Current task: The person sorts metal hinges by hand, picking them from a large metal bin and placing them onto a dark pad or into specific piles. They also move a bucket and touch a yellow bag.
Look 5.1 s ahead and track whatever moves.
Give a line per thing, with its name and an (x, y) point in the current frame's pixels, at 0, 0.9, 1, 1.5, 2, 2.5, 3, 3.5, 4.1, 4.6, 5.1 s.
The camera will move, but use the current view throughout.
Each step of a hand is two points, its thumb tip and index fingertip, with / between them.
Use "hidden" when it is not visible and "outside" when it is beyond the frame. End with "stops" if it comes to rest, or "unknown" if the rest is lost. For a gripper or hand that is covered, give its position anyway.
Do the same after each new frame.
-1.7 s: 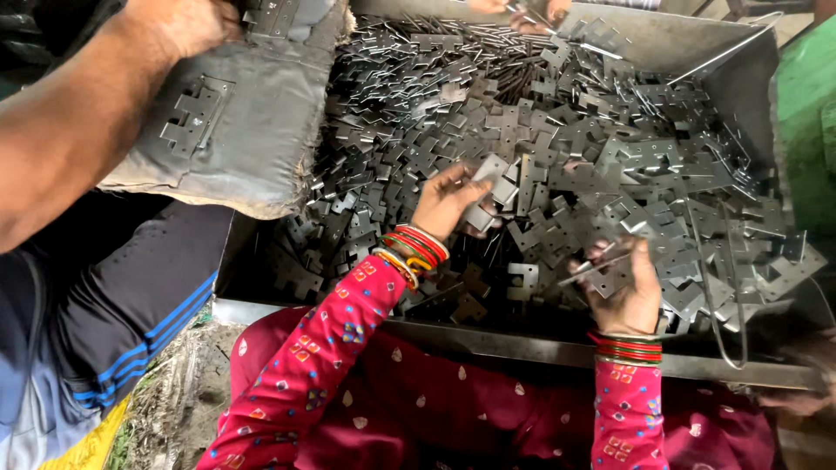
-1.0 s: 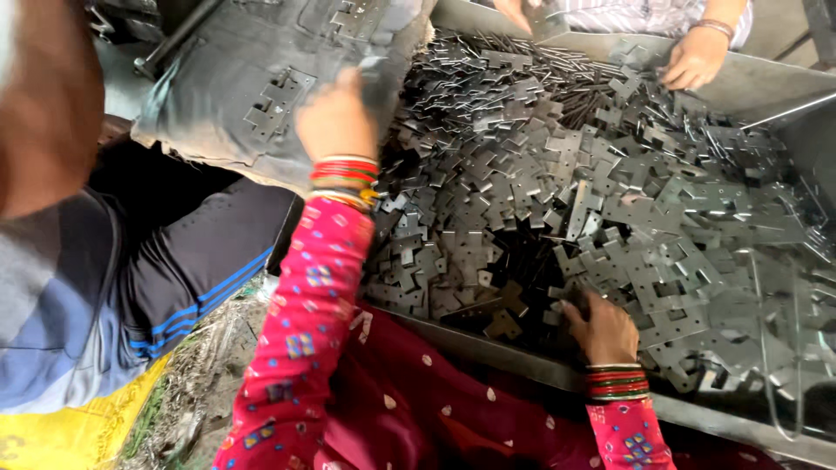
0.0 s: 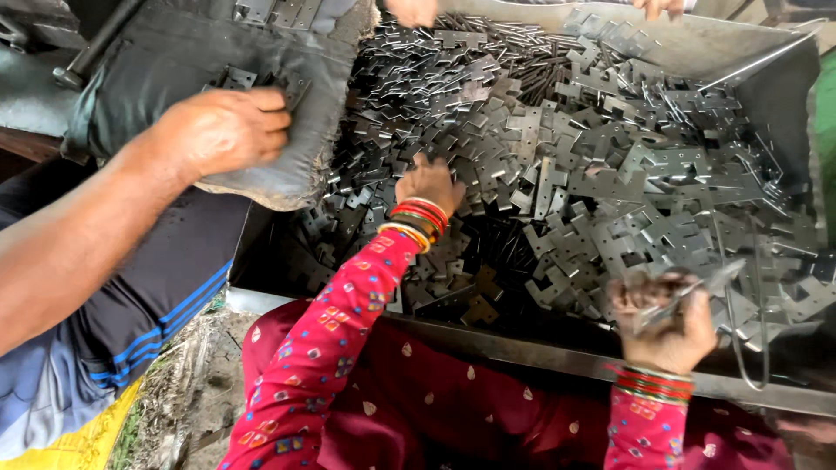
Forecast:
metal hinge leaf: hidden (474, 156) (489, 175) (506, 163) (281, 79) (274, 108) stops
metal hinge leaf: (679, 298) (595, 255) (588, 276) (496, 170) (264, 89) (254, 104) stops
metal hinge leaf: hidden hidden hidden hidden hidden hidden hidden (478, 185) (492, 161) (485, 184) (487, 179)
metal hinge leaf: hidden hidden hidden hidden hidden (638, 269) (524, 232) (483, 230) (490, 237) (491, 233) (555, 239)
left hand: (459, 187)/(435, 174) (466, 147)/(471, 136) (481, 164)/(487, 150) (485, 192)/(489, 163) (277, 92)/(264, 62) (456, 226)/(455, 220) (466, 241)/(474, 227) (483, 176)/(468, 172) (476, 169)/(468, 136) (475, 181)/(480, 169) (484, 161)/(486, 159)
right hand: (683, 288)/(668, 273) (614, 239)/(602, 231) (609, 244)/(593, 234) (567, 248)/(590, 232) (586, 253)/(607, 244) (650, 270)/(639, 250) (511, 230)/(521, 221) (493, 235)/(493, 230) (506, 246)/(501, 237) (485, 240)/(498, 233) (531, 241)/(538, 231)

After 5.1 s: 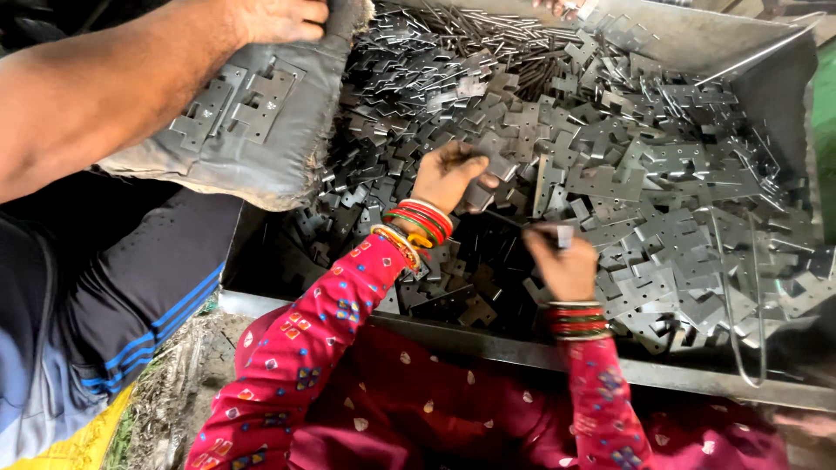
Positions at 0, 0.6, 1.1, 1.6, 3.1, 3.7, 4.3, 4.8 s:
metal hinge leaf: (486, 176) (534, 237) (335, 60) hidden (210, 110) (210, 110) (210, 110) hidden
metal hinge leaf: (554, 236) (539, 247) (328, 70) hidden (191, 105) (191, 105) (191, 105) hidden
metal hinge leaf: hidden hidden hidden hidden (478, 194) (495, 195) (512, 193) (448, 109)
metal hinge leaf: hidden hidden hidden hidden (487, 230) (560, 286) (504, 200) (441, 117)
left hand: (482, 159)/(485, 156) (520, 269)/(521, 245) (325, 102)/(327, 75) (203, 65)/(153, 30) (485, 177)/(471, 173) (491, 179)/(500, 179) (487, 219)/(491, 193) (428, 150)/(439, 121)
right hand: (530, 238)/(537, 229) (553, 240)/(531, 239) (538, 258)/(554, 235) (545, 261)/(561, 241) (494, 244)/(492, 237) (587, 249)/(572, 247) (524, 250)/(545, 217) (580, 248)/(584, 241)

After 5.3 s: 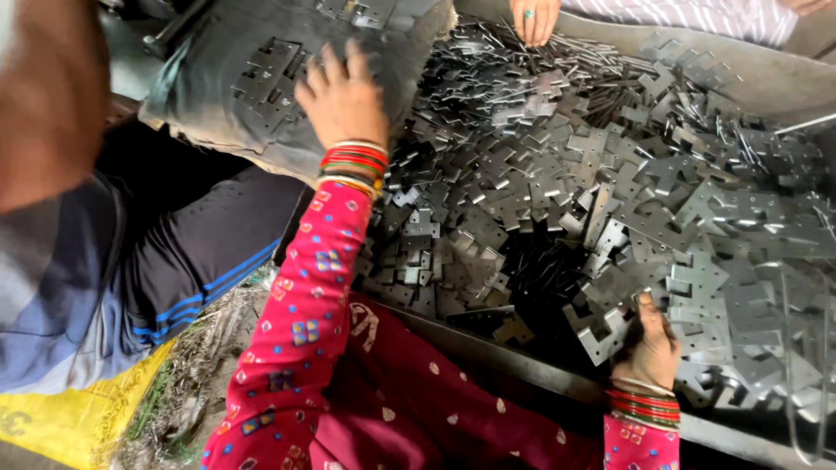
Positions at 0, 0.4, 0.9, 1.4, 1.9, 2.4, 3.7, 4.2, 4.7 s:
metal hinge leaf: (413, 105) (335, 97) stops
metal hinge leaf: (399, 104) (318, 90) (318, 90) (318, 90) (318, 90) (318, 90) hidden hidden hidden
metal hinge leaf: hidden hidden hidden (524, 214) (562, 221) (519, 107) (334, 52) stops
metal hinge leaf: (609, 332) (641, 325) (542, 262) (632, 274) (580, 295) (506, 113) (315, 52) stops
metal hinge leaf: hidden hidden hidden hidden hidden hidden hidden (518, 207) (540, 211)
metal hinge leaf: hidden hidden hidden hidden hidden hidden (614, 269) (562, 271) (625, 327)
left hand: (372, 83)/(349, 47) (493, 251)/(494, 248) (497, 242)/(501, 241) (540, 207)/(535, 180) (559, 242)/(558, 220) (475, 148)/(485, 125) (503, 259)/(505, 251) (531, 215)/(522, 212) (546, 208)/(547, 195)
right hand: (646, 298)/(643, 293) (700, 302)/(673, 306) (527, 268)/(548, 263) (608, 257)/(608, 257) (612, 281)/(587, 269) (634, 242)/(670, 223) (607, 274)/(597, 270) (549, 278)/(568, 273) (649, 298)/(633, 287)

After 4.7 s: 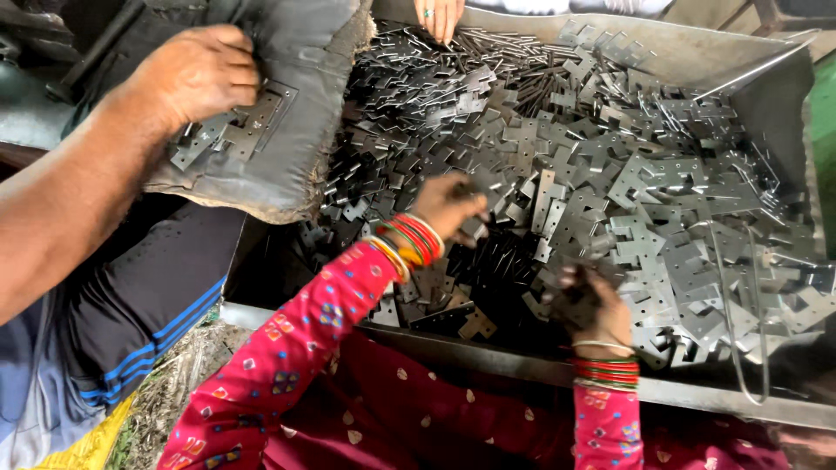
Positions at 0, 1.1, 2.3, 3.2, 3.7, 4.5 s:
metal hinge leaf: (481, 202) (417, 121) hidden hidden hidden hidden
metal hinge leaf: hidden hidden (466, 204) (496, 212) (515, 217) (305, 65)
metal hinge leaf: hidden hidden (502, 252) (553, 318) (577, 304) (295, 71)
left hand: (485, 199)/(486, 186) (422, 152)/(408, 149) (465, 155)/(470, 174) (494, 250)/(494, 250) (484, 158)/(517, 191) (285, 98)/(281, 86)
right hand: (594, 270)/(579, 262) (588, 244)/(596, 233) (488, 265)/(506, 250) (546, 291)/(541, 281) (576, 294)/(562, 279) (569, 223)/(602, 211)

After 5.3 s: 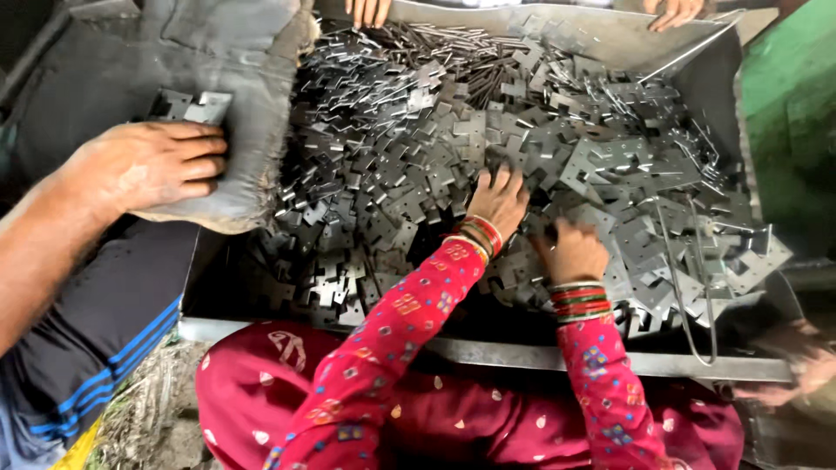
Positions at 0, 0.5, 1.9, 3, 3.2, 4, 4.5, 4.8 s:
metal hinge leaf: hidden hidden (429, 131) (171, 101) (164, 97) (136, 79) hidden hidden
metal hinge leaf: hidden (506, 275) (561, 210) (156, 105) (150, 101) (122, 85) hidden hidden
metal hinge leaf: hidden hidden hidden hidden hidden hidden (457, 170) (499, 233)
metal hinge leaf: hidden hidden hidden hidden hidden hidden (561, 271) (503, 243)
left hand: (518, 206)/(519, 192) (485, 206)/(486, 191) (418, 159)/(392, 113) (162, 124)/(142, 101) (255, 92)/(185, 74) (435, 235)/(438, 213) (444, 182)/(445, 155) (492, 274)/(486, 232)
right hand: (532, 239)/(559, 232) (522, 277)/(545, 268) (541, 206)/(540, 205) (492, 292)/(485, 265) (489, 298)/(486, 265) (476, 244)/(486, 234) (590, 239)/(571, 238) (521, 235)/(490, 237)

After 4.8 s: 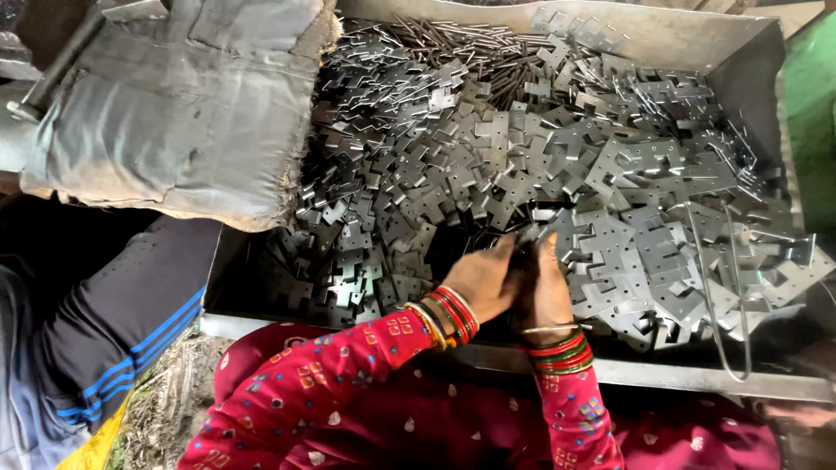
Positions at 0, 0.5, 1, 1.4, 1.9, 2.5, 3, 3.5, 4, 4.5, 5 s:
metal hinge leaf: (528, 238) (227, 75) (212, 125) (212, 125) (212, 125) (212, 125) hidden hidden hidden hidden hidden
metal hinge leaf: (530, 248) (224, 80) (192, 124) (192, 124) (192, 124) (192, 124) hidden hidden hidden hidden hidden
metal hinge leaf: hidden hidden hidden hidden (450, 196) (438, 176) (506, 231) (259, 43) (219, 119) stops
metal hinge leaf: hidden hidden (545, 244) (600, 266) (545, 226) (611, 233) (511, 239) (249, 52) (193, 125) stops
metal hinge leaf: hidden hidden hidden hidden hidden hidden hidden hidden (545, 251) (662, 273) (491, 216)
left hand: (516, 279)/(511, 236) (235, 104)/(228, 91) (426, 188)/(432, 172) (491, 227)/(492, 217) (455, 176)/(452, 174) (439, 156)/(439, 144) (497, 278)/(492, 236) (244, 96)/(239, 75) (414, 201)/(414, 198) (467, 304)/(469, 294) (479, 221)/(469, 209)
right hand: (548, 240)/(515, 241) (525, 274)/(531, 253) (519, 275)/(535, 258) (656, 265)/(626, 252) (531, 224)/(539, 212) (582, 220)/(594, 215) (523, 233)/(499, 234) (559, 294)/(591, 263) (556, 274)/(571, 265) (732, 259)/(683, 254) (515, 219)/(518, 205)

